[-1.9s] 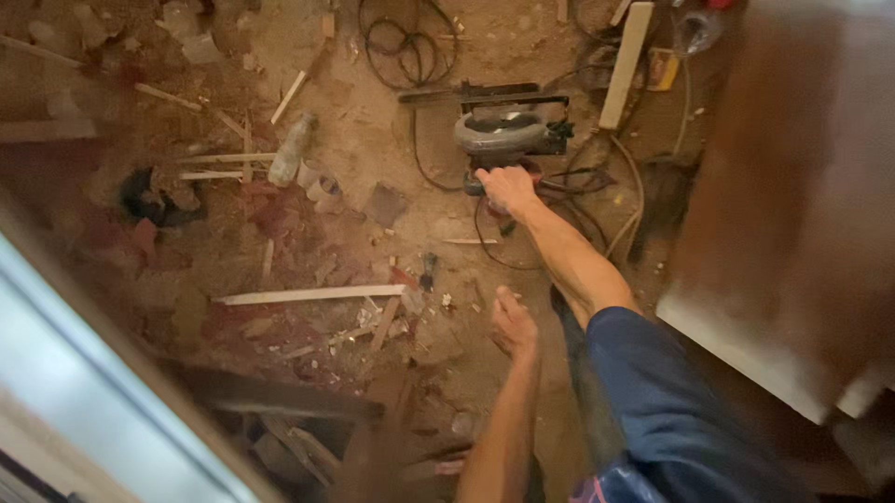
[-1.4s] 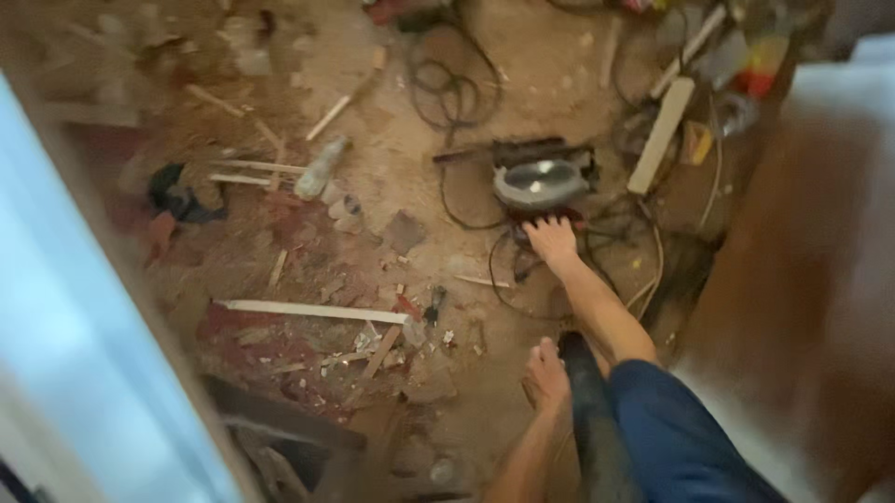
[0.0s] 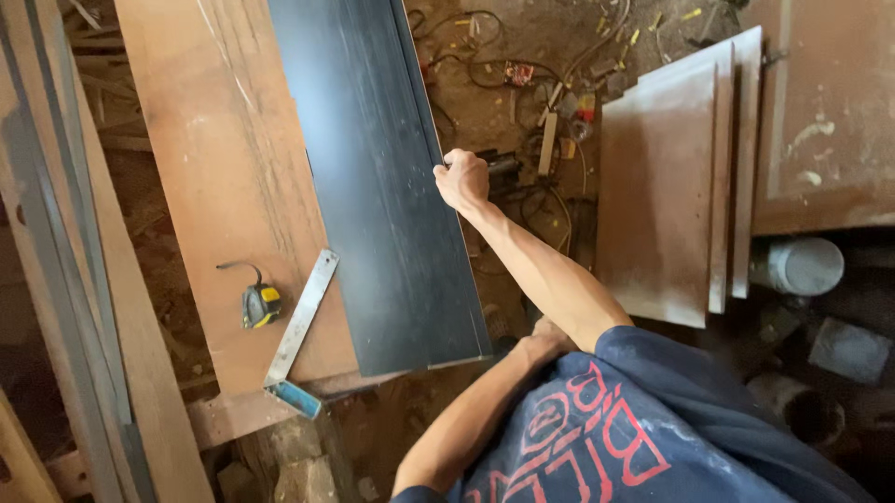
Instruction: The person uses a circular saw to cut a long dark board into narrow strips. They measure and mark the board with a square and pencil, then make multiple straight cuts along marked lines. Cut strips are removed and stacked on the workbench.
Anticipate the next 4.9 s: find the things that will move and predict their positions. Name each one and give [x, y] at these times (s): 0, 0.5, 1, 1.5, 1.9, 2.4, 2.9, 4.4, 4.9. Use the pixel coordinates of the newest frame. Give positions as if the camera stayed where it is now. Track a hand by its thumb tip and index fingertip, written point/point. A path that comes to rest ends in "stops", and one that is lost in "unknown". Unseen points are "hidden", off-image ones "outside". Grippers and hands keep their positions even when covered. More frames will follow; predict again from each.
narrow dark strip, freshly cut: [425, 119] [443, 174] [469, 179] [590, 185] [702, 251] [712, 254] [686, 265] [667, 261] [679, 237]
brown wooden panel with whitish edges: [657, 203] [657, 203] [657, 203] [657, 203] [657, 203] [657, 203] [657, 203] hidden [653, 240]
left hand: [597, 331]/[591, 324] [496, 350]/[470, 323] [525, 337]/[506, 320] [604, 223]/[604, 211] [711, 253]/[704, 243] [718, 242]/[712, 237] [683, 241]/[672, 231] [666, 254]/[674, 248] [691, 227]/[712, 223]
right hand: [439, 165]/[446, 162] [463, 243]/[468, 235] [504, 260]/[500, 253] [642, 329]/[655, 313] [711, 358]/[724, 350] [704, 326]/[713, 322] [688, 317]/[691, 318] [665, 317]/[673, 319] [662, 318]/[671, 319]

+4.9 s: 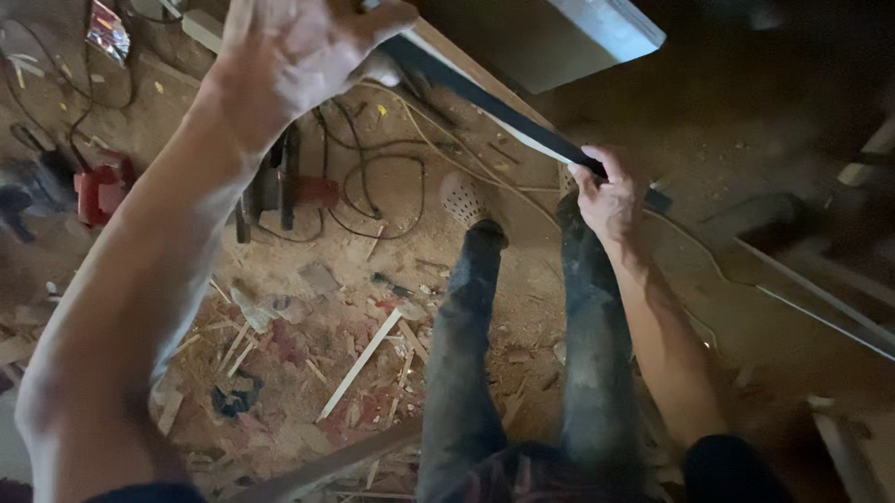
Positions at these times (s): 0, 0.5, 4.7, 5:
narrow dark strip, freshly cut: [427, 64] [437, 72] [481, 58] [476, 47]
brown wooden panel with whitish edges: [441, 49] [450, 80] [463, 75] [466, 70]
right hand: [572, 165]/[585, 152] [572, 163]/[582, 153] [543, 123]/[557, 105] [545, 123]/[560, 104]

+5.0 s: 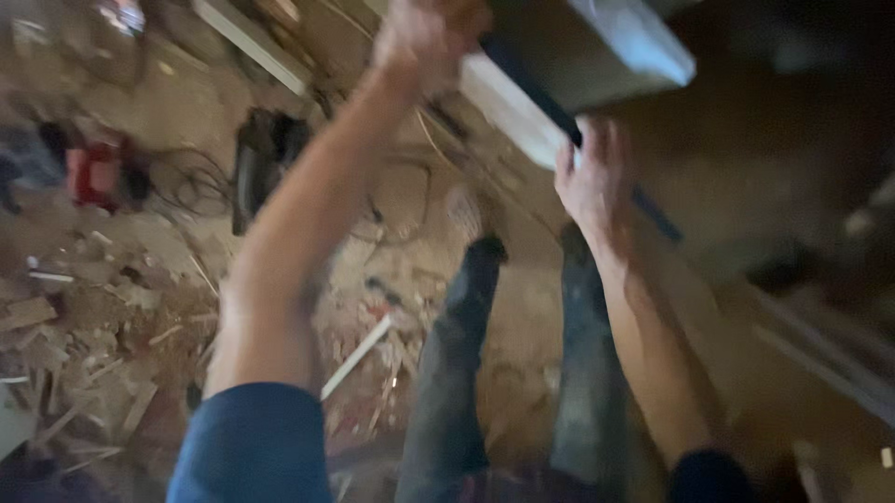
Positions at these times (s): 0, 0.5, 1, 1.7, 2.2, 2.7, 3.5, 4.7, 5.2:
narrow dark strip, freshly cut: [496, 53] outside outside [324, 111] outside outside outside outside outside
brown wooden panel with whitish edges: [482, 77] outside outside outside stops
left hand: [458, 56]/[466, 29] [500, 25]/outside outside [510, 217]/[515, 189] outside outside outside outside outside
right hand: [562, 137]/[579, 119] [587, 111]/[604, 93] [618, 79]/[628, 62] [570, 315]/[574, 287] outside outside outside outside outside

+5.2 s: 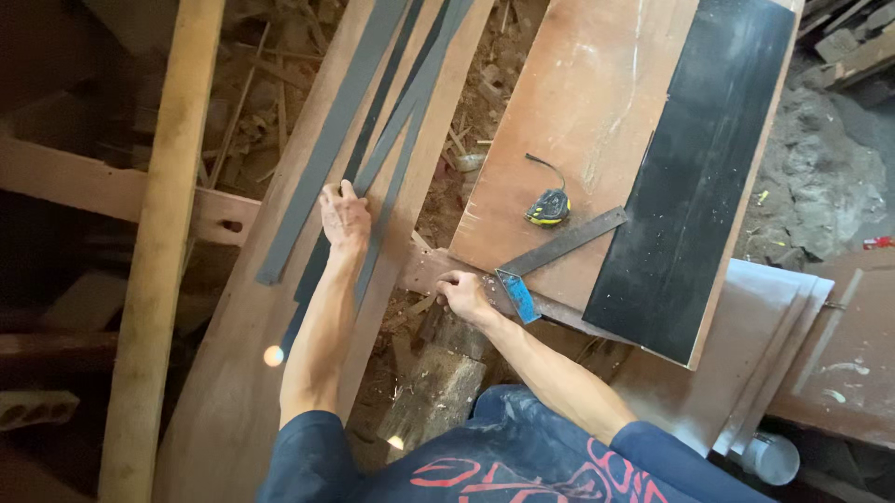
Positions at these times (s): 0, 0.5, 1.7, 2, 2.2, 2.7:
narrow dark strip, shorter: [424, 77] [431, 106] [411, 125] stops
left hand: [364, 201]/[351, 192] [385, 239]/[371, 227] [442, 362]/[437, 352] [455, 361]/[450, 353] [475, 349]/[468, 339] [519, 325]/[513, 316]
right hand: [439, 285]/[435, 283] [423, 280]/[420, 278] [460, 245]/[481, 199] [472, 247]/[487, 200] [493, 264]/[507, 220] [512, 282]/[519, 244]

